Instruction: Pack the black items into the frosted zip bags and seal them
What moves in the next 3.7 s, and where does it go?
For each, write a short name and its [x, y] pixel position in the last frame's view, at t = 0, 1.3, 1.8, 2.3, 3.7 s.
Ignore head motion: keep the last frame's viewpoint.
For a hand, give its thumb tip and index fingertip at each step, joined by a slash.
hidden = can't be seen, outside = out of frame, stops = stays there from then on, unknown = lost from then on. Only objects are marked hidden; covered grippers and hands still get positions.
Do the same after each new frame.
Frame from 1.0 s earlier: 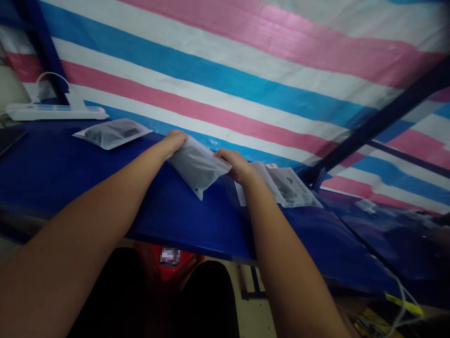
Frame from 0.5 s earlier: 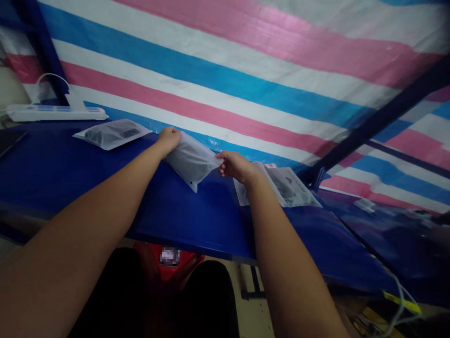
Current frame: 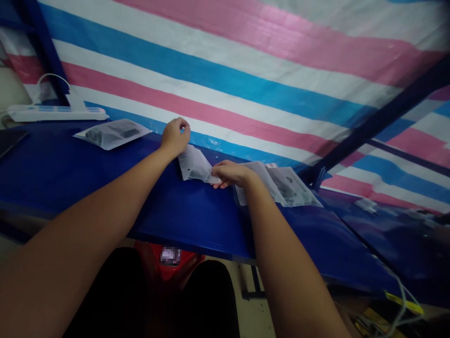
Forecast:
frosted zip bag with black item: [195, 165] [196, 169] [197, 170] [200, 168] [205, 167]
left hand: [189, 129]/[191, 129] [203, 146]/[196, 138] [201, 153]/[195, 137] [204, 142]/[197, 138] [210, 144]/[209, 149]
right hand: [209, 177]/[209, 177] [207, 176]/[209, 176] [208, 169]/[208, 168] unknown

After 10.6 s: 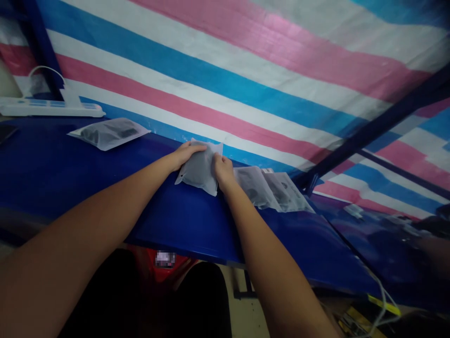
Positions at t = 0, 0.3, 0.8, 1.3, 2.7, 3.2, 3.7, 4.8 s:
frosted zip bag with black item: [200, 168] [200, 168] [200, 168] [199, 168] [192, 151] stops
left hand: [208, 148]/[205, 147] [208, 148]/[206, 148] [208, 147]/[206, 149] [207, 148]/[204, 148] [186, 133]/[182, 136] [189, 133]/[190, 136] [189, 133]/[193, 138] [190, 134]/[193, 139]
right hand: [216, 152]/[211, 160] [216, 152]/[211, 161] [216, 152]/[210, 160] [213, 149]/[203, 158] [208, 154]/[210, 160] [211, 150]/[216, 156] [208, 146]/[216, 158] [211, 143]/[216, 158]

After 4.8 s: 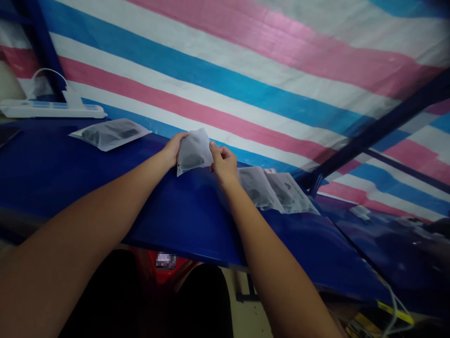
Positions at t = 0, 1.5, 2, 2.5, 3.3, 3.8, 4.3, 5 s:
right hand: [211, 142]/[217, 158] [210, 145]/[215, 157] [209, 146]/[207, 155] [201, 154]/[203, 160] [198, 156]/[207, 166] [198, 157]/[206, 166] [200, 156]/[207, 167] [199, 157]/[203, 168]

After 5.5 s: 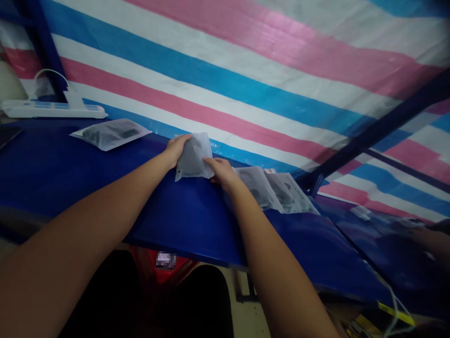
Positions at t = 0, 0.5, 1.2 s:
left hand: [194, 136]/[191, 141] [201, 144]/[198, 146] [201, 144]/[198, 146]

